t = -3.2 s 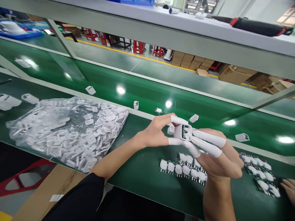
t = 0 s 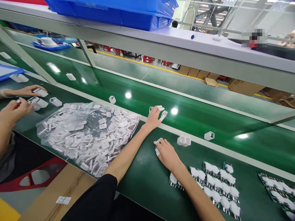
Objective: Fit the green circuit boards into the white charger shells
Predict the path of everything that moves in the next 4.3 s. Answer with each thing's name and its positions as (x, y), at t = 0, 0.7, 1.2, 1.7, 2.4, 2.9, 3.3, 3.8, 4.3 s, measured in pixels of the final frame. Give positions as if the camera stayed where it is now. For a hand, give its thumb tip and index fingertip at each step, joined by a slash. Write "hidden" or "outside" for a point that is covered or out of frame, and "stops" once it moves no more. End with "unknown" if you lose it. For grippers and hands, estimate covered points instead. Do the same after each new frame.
white charger shell: (151, 110) (151, 110) (138, 103) (156, 135) stops
green circuit board: (158, 146) (159, 146) (159, 148) (191, 144) (224, 143) (200, 127) (214, 128) (233, 137) (235, 144)
white charger shell: (164, 114) (157, 116) hidden hidden (254, 156) (195, 127) (189, 127) (207, 133) (212, 136)
left hand: (162, 116)/(162, 110) (160, 117)/(158, 114) (143, 107)/(138, 101) (154, 135)/(154, 134) (216, 150)/(211, 131) (211, 137)/(195, 129) (202, 139)/(197, 131) (199, 147)/(201, 136) (203, 144)/(203, 130)
right hand: (162, 152)/(155, 147) (163, 150)/(159, 146) (163, 151)/(158, 147) (178, 144)/(177, 131) (212, 132)/(207, 131) (195, 134)/(198, 122) (220, 125)/(214, 122) (229, 140)/(229, 125) (217, 152)/(237, 138)

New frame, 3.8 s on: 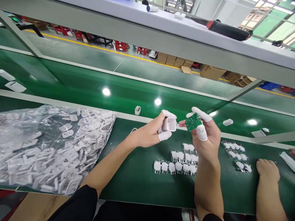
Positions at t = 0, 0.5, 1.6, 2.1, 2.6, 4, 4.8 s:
green circuit board: (193, 122) (189, 129) (193, 135) (194, 135) hidden (177, 140) (175, 140)
white charger shell: (170, 124) (168, 125) hidden (110, 113) hidden (168, 134) (168, 135)
white charger shell: (137, 110) (137, 110) (115, 104) (117, 108) (124, 106) (90, 101) (90, 101)
left hand: (172, 135)/(173, 125) (176, 131)/(174, 119) (119, 108)/(114, 106) (113, 106)/(109, 109) (127, 106)/(123, 106) (173, 147)/(178, 132) (175, 150)/(182, 130)
right hand: (195, 123)/(195, 109) (186, 137)/(199, 121) (183, 142)/(208, 127) (184, 142)/(208, 126) unknown

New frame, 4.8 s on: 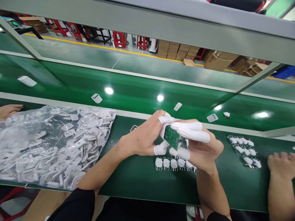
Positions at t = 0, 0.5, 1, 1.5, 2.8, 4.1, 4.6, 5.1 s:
white charger shell: (134, 128) (134, 128) (134, 128) (134, 128) (134, 128) (140, 136) (148, 139) (149, 129)
green circuit board: (134, 130) (134, 130) (134, 130) (134, 130) (134, 130) (139, 135) (143, 142) (143, 142)
green circuit board: (172, 137) hidden hidden hidden (123, 102) (85, 100) stops
white charger shell: (165, 131) (168, 127) (171, 125) hidden (121, 105) (33, 100) stops
white charger shell: (177, 106) (177, 106) (177, 106) (177, 106) (177, 106) (177, 106) (177, 106) (107, 100)
left hand: (173, 147)/(180, 126) (170, 138)/(172, 129) (170, 129)/(169, 113) (149, 104)/(151, 109) (129, 102)/(123, 96) (138, 137)/(135, 138) (123, 109)/(120, 109) (122, 100)/(119, 101)
right hand: (168, 150)/(182, 131) (164, 142)/(177, 120) (167, 129)/(171, 115) (185, 128)/(200, 108) (139, 135)/(140, 127) (149, 137)/(143, 138) (154, 138)/(154, 140) (152, 125)/(152, 125)

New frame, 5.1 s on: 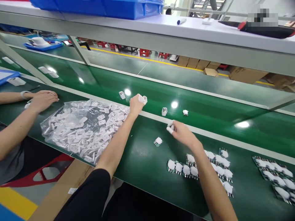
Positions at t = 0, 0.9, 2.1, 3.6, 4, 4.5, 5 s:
white charger shell: (171, 128) (144, 138) stops
white charger shell: (143, 99) (138, 140) (197, 137) (172, 153) stops
green circuit board: (185, 112) (170, 112) (220, 148) (179, 155) stops
left hand: (145, 102)/(142, 102) (146, 138)/(139, 137) (194, 142)/(184, 129) (177, 162)/(178, 147) stops
right hand: (169, 128)/(169, 128) (167, 111)/(169, 108) (206, 160)/(219, 136) (179, 163)/(183, 149) (178, 163)/(182, 149) stops

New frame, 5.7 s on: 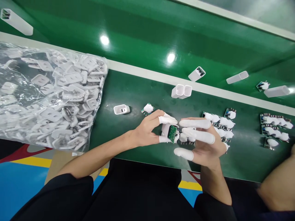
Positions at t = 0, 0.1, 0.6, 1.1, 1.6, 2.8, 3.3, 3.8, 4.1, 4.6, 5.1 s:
white charger shell: (166, 131) (166, 131) (166, 131) (167, 129) (168, 129) (163, 128) (125, 97) (114, 95) (130, 93) (139, 113) (135, 136)
green circuit board: (173, 133) (173, 133) (171, 132) (171, 130) (171, 130) (166, 129) hidden hidden hidden (141, 114) (138, 138)
white charger shell: (237, 77) (237, 77) (237, 77) (237, 77) (237, 77) (237, 77) (171, 58) (161, 55) (168, 63) (212, 102) hidden
left hand: (175, 144)/(178, 122) (175, 145)/(178, 122) (174, 147)/(177, 123) (173, 141)/(175, 121) (174, 145)/(174, 123) (171, 141)/(174, 124) (111, 78)/(124, 88) (92, 79)/(111, 88) (115, 80)/(123, 86) (153, 135)/(128, 101) (142, 150)/(108, 130)
right hand: (173, 149)/(188, 131) (173, 144)/(182, 136) (170, 141)/(172, 141) (169, 139)/(172, 137) (169, 138)/(170, 134) (172, 134)/(168, 133) (175, 65)/(172, 57) (160, 62)/(164, 60) (167, 72)/(168, 52) unknown

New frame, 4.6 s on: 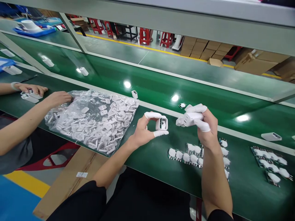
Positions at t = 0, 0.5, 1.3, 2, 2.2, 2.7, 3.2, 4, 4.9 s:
white charger shell: (162, 125) (160, 133) (158, 132) (149, 136) (151, 146) (154, 146) stops
green circuit board: (163, 125) (162, 134) (160, 133) (149, 137) (152, 146) stops
white charger shell: (187, 119) (173, 140) (170, 137) (180, 109) (166, 96) (160, 95) (176, 102) (183, 120) (144, 110)
white charger shell: (183, 106) (183, 106) (183, 106) (183, 106) (183, 106) (142, 94) (163, 99) (172, 120) (145, 113)
green circuit board: (183, 106) (183, 106) (183, 106) (183, 106) (183, 106) (183, 106) (150, 91) hidden hidden
left hand: (167, 136)/(160, 118) (161, 145)/(157, 124) (159, 142)/(154, 127) (155, 145)/(149, 135) (156, 150)/(152, 147) (148, 121)/(143, 115) (151, 94)/(152, 92) (169, 123)/(170, 116) (151, 112)/(145, 105)
right hand: (194, 117)/(186, 112) (162, 138)/(165, 135) (160, 136)/(167, 137) (172, 108)/(171, 107) (164, 100)/(166, 97) (160, 100)/(162, 98) (174, 106)/(176, 105) (176, 118)/(180, 116) (158, 128)/(162, 125)

